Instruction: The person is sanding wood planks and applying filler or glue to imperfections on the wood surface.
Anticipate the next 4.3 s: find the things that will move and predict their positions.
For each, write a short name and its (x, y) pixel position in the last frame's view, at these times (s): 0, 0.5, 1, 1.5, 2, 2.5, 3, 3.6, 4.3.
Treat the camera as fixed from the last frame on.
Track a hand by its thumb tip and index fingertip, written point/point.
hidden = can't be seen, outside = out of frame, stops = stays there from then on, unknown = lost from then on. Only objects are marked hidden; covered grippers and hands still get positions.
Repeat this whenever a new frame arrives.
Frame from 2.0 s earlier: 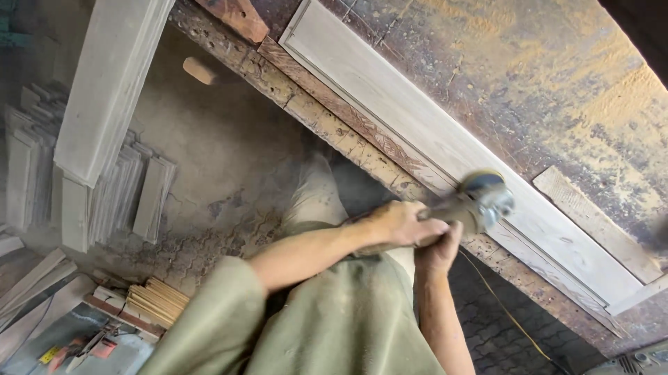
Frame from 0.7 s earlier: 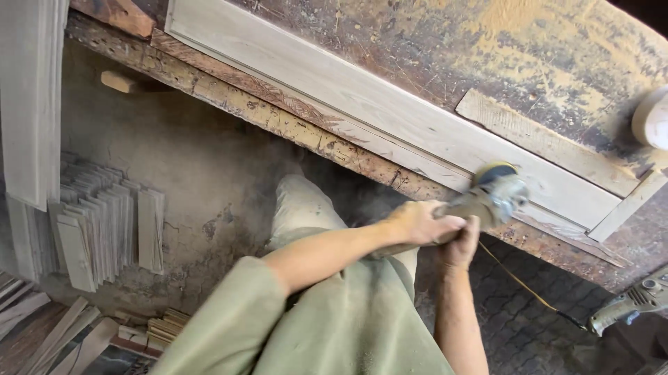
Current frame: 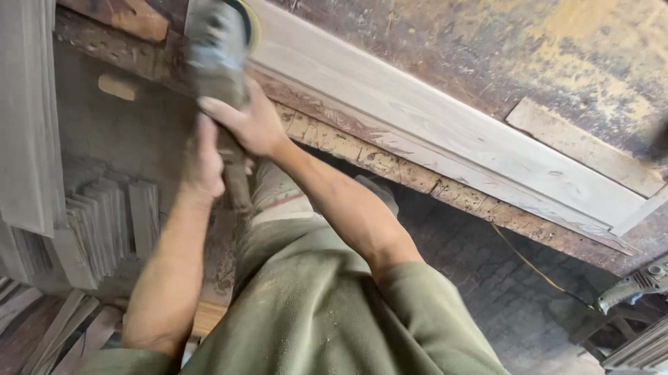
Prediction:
olive disc sander with yellow-rimmed pad: (219, 78) (376, 134) (627, 250) (625, 317) (661, 291) outside outside (666, 270) (666, 270)
pale grooved wooden plank: (428, 115) (428, 115) (428, 115) (428, 115) (428, 115) (428, 115) (433, 103) (480, 217) (447, 246)
left hand: (206, 110)/(234, 126) (366, 163)/(356, 172) (633, 283)/(591, 250) (529, 347)/(530, 338) (382, 290)/(364, 273) (460, 213)/(459, 193) (521, 174)/(501, 133) (577, 257)/(554, 228) (469, 336)/(432, 296)
right hand: (201, 103)/(214, 84) (367, 150)/(366, 137) (623, 257)/(625, 241) (589, 313)/(574, 289) (638, 293)/(643, 284) (657, 240)/outside (651, 250)/outside (579, 266)/(578, 241) outside/(665, 305)

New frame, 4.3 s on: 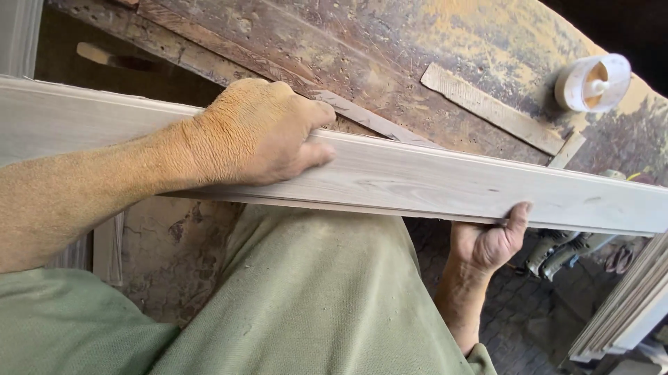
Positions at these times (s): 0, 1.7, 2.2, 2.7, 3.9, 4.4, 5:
pale pinkish grooved wooden plank: outside outside outside outside (623, 227) (364, 134) (386, 96)
right hand: (526, 204)/(524, 188) (353, 193)/(357, 193) (562, 273)/(574, 277) (631, 285)/(664, 296) (529, 315)/(586, 323) (461, 194)/(470, 180) (471, 167)/(468, 151)

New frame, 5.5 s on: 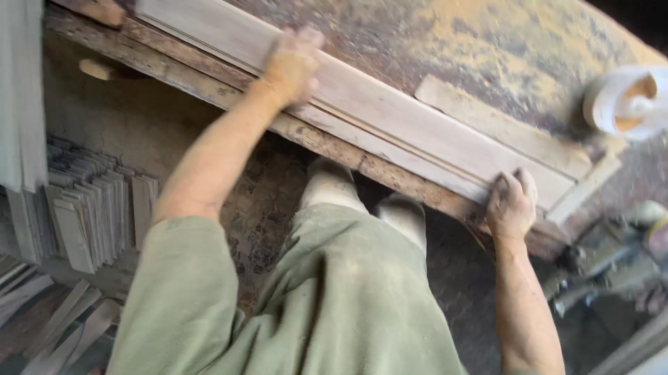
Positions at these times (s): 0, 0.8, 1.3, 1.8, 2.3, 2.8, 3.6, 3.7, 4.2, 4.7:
olive disc sander with yellow-rimmed pad: (595, 250) (605, 238) (519, 237) (435, 195) (490, 203) (533, 225) (252, 77) (197, 57) (230, 84) (508, 216)
left hand: (314, 77)/(318, 57) (371, 216)/(367, 206) (452, 282)/(449, 265) (405, 255)/(394, 248) (438, 244)/(426, 246) (485, 260)/(460, 245) (237, 141)/(240, 155) (199, 124)/(208, 141) (221, 151)/(227, 175) (469, 249)/(445, 236)
right hand: (498, 188)/(501, 179) (567, 228)/(615, 245) (509, 251)/(509, 224) (429, 216)/(430, 197) (472, 210)/(475, 200) (515, 224)/(516, 216) (235, 93)/(248, 83) (176, 67)/(195, 59) (207, 102)/(223, 90) (504, 208)/(497, 198)

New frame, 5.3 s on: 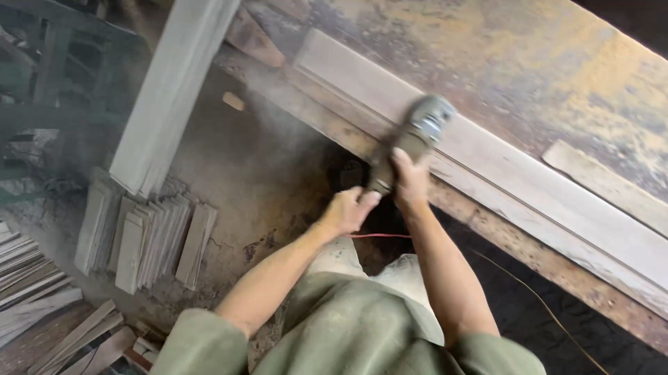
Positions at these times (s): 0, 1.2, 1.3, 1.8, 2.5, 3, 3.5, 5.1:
olive disc sander with yellow-rimmed pad: (409, 146) outside (648, 306) (340, 123) (488, 214) outside outside hidden
pale pinkish grooved wooden plank: (485, 165) (485, 165) (485, 165) (485, 165) (485, 165) (485, 165) (485, 165) (214, 21)
left hand: (379, 198)/(369, 206) (633, 350)/(584, 325) (597, 331)/(552, 309) (319, 186)/(315, 206) (449, 267)/(427, 273) outside (476, 210)/(463, 204) (179, 47)/(177, 70)
right hand: (394, 152)/(400, 147) (667, 322)/(647, 303) (631, 300)/(612, 288) (320, 138)/(332, 127) (465, 222)/(472, 215) outside outside unknown

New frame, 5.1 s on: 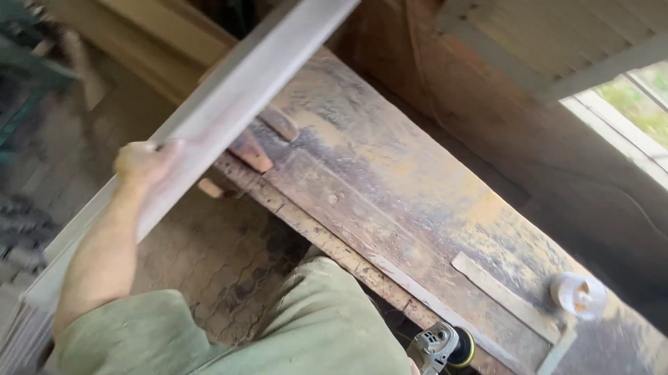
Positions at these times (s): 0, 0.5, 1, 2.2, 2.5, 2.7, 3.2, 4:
pale wooden plank with small knots: outside outside outside outside outside (539, 307) (443, 251) (379, 250)

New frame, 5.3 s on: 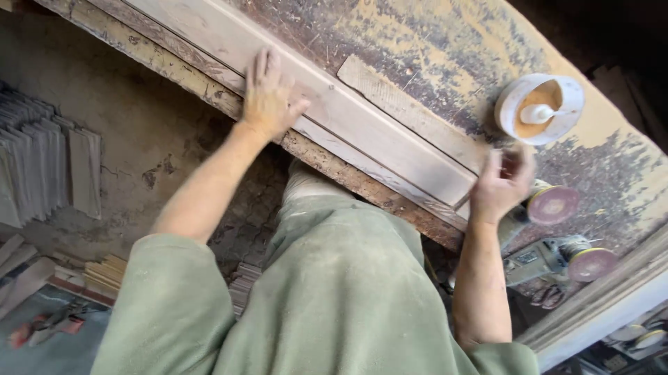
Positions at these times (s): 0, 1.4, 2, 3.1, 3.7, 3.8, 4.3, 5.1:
pale wooden plank with small knots: (308, 96) (292, 85) stops
small white glue bottle: (536, 114) hidden (328, 192) (285, 131) (308, 124) (308, 124) (308, 124) (296, 119)
left hand: (309, 101)/(290, 83) (412, 265)/(396, 258) (327, 193)/(324, 186) (292, 115)/(279, 113) (311, 111)/(296, 114) (311, 111)/(297, 114) (310, 112)/(298, 117) (309, 115)/(299, 109)
right hand: (488, 154)/(510, 146) (571, 253)/(566, 258) (523, 115)/(522, 113) (300, 110)/(323, 71) (356, 161)/(387, 128) (355, 160)/(387, 127) (354, 159)/(386, 126) (384, 153)/(401, 131)

